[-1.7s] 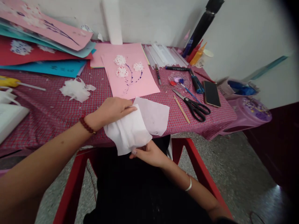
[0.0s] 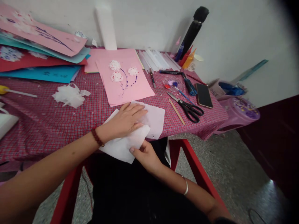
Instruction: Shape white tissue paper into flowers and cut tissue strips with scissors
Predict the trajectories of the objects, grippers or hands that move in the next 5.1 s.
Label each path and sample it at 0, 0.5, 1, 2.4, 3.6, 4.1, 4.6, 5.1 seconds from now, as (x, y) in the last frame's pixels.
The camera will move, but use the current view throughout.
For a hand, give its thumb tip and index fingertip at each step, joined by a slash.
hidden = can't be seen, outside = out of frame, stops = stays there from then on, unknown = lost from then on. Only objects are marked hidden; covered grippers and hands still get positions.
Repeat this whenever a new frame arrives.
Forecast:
white tissue sheet: (124, 139) (124, 139) (124, 139) (123, 147) (108, 143) (110, 142) (113, 145) (114, 135)
left hand: (142, 124)/(147, 112) (144, 125)/(148, 113) (145, 125)/(148, 113) (120, 126)/(124, 128) (123, 121)/(118, 125) (120, 117)/(113, 122) (123, 119)/(116, 125) (119, 112)/(112, 119)
right hand: (129, 149)/(127, 145) (128, 153)/(123, 153) (130, 151)/(126, 150) (140, 146)/(140, 150) (127, 144)/(118, 152) (123, 150)/(121, 151) (125, 149)/(123, 154) (132, 144)/(123, 141)

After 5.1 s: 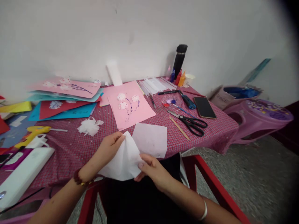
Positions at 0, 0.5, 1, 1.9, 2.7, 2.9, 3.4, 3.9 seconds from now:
white tissue sheet: (122, 159) (120, 164) (130, 184) (134, 182) (135, 176) (135, 173) (132, 167) (129, 174)
left hand: (126, 138)/(121, 145) (121, 141)/(119, 147) (134, 179)/(140, 167) (140, 172)/(135, 176) (137, 167)/(131, 169) (136, 164)/(129, 166) (133, 152)/(127, 155) (131, 155)/(127, 157)
right hand: (137, 166)/(131, 165) (134, 165)/(132, 169) (137, 175)/(143, 185) (145, 184)/(146, 189) (143, 184)/(138, 183) (144, 180)/(140, 181) (143, 181)/(137, 180) (142, 185)/(137, 185)

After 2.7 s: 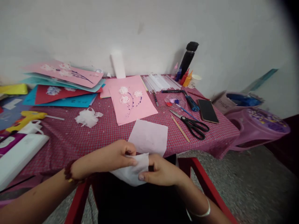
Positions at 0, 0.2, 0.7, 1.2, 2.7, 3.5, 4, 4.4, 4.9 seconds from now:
white tissue sheet: (131, 170) (132, 168) (129, 161) (125, 168) (119, 161) (127, 146) (131, 163) (132, 153) (131, 154)
left hand: (134, 162)/(128, 163) (134, 159)/(126, 160) (131, 146)/(125, 149) (129, 148)/(125, 150) (113, 149)/(110, 145) (128, 164)/(134, 166) (133, 154)/(137, 156) (127, 160)/(136, 161) (134, 160)/(138, 168)
right hand: (140, 180)/(134, 178) (141, 175)/(136, 176) (140, 177)/(133, 175) (138, 180)/(132, 179) (137, 163)/(130, 166) (141, 165)/(125, 164) (139, 155)/(134, 156) (139, 154)/(135, 153) (139, 156)/(134, 156)

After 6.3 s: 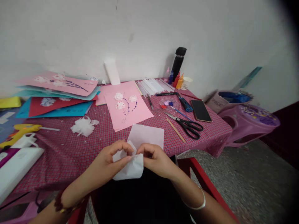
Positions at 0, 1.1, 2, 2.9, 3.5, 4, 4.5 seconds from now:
white tissue sheet: (128, 164) (135, 180) (128, 165) (113, 166) (92, 179) (113, 170) (120, 162)
left hand: (131, 157)/(132, 157) (132, 184)/(141, 163) unknown
right hand: (136, 161)/(137, 161) (140, 178)/(140, 179) (142, 164)/(146, 157) (116, 159)/(122, 156) (99, 173)/(96, 170) (130, 165)/(130, 165) (144, 136)/(128, 142)

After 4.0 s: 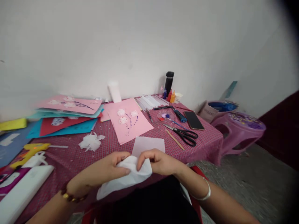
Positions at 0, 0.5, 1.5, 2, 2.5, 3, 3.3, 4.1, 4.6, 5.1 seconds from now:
white tissue sheet: (126, 176) (132, 169) (127, 160) (133, 155) (133, 158) (134, 160) (133, 162) (131, 163) stops
left hand: (131, 173)/(135, 168) (126, 163)/(126, 159) (121, 160)/(112, 148) (131, 171)/(132, 171) (133, 170)/(134, 171) (138, 180)/(142, 175) (135, 178)/(138, 181) (133, 175)/(133, 179) (132, 180)/(134, 170) (136, 174)/(136, 177)
right hand: (141, 169)/(140, 171) (150, 144)/(136, 151) (136, 176)/(136, 177) (136, 175)/(137, 176) (138, 177)/(141, 176) (142, 180)/(143, 187) (141, 183)/(144, 190) (139, 184)/(142, 186) (140, 179)/(144, 183) (139, 181)/(141, 183)

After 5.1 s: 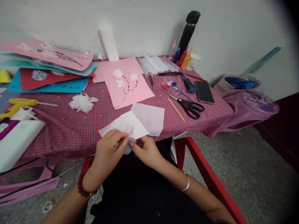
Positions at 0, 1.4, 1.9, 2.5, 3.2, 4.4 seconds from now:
white tissue sheet: (124, 129) (128, 131) (129, 136) (129, 130) (128, 127) (127, 131)
left hand: (127, 138)/(128, 140) (130, 140)/(130, 142) (113, 133)/(112, 127) (144, 138)/(145, 140) (146, 138)/(145, 142) (140, 139)/(138, 146)
right hand: (130, 144)/(132, 146) (141, 138)/(136, 133) (140, 139)/(135, 143) (140, 142)/(137, 142) (142, 141)/(139, 125) (145, 137)/(146, 139)

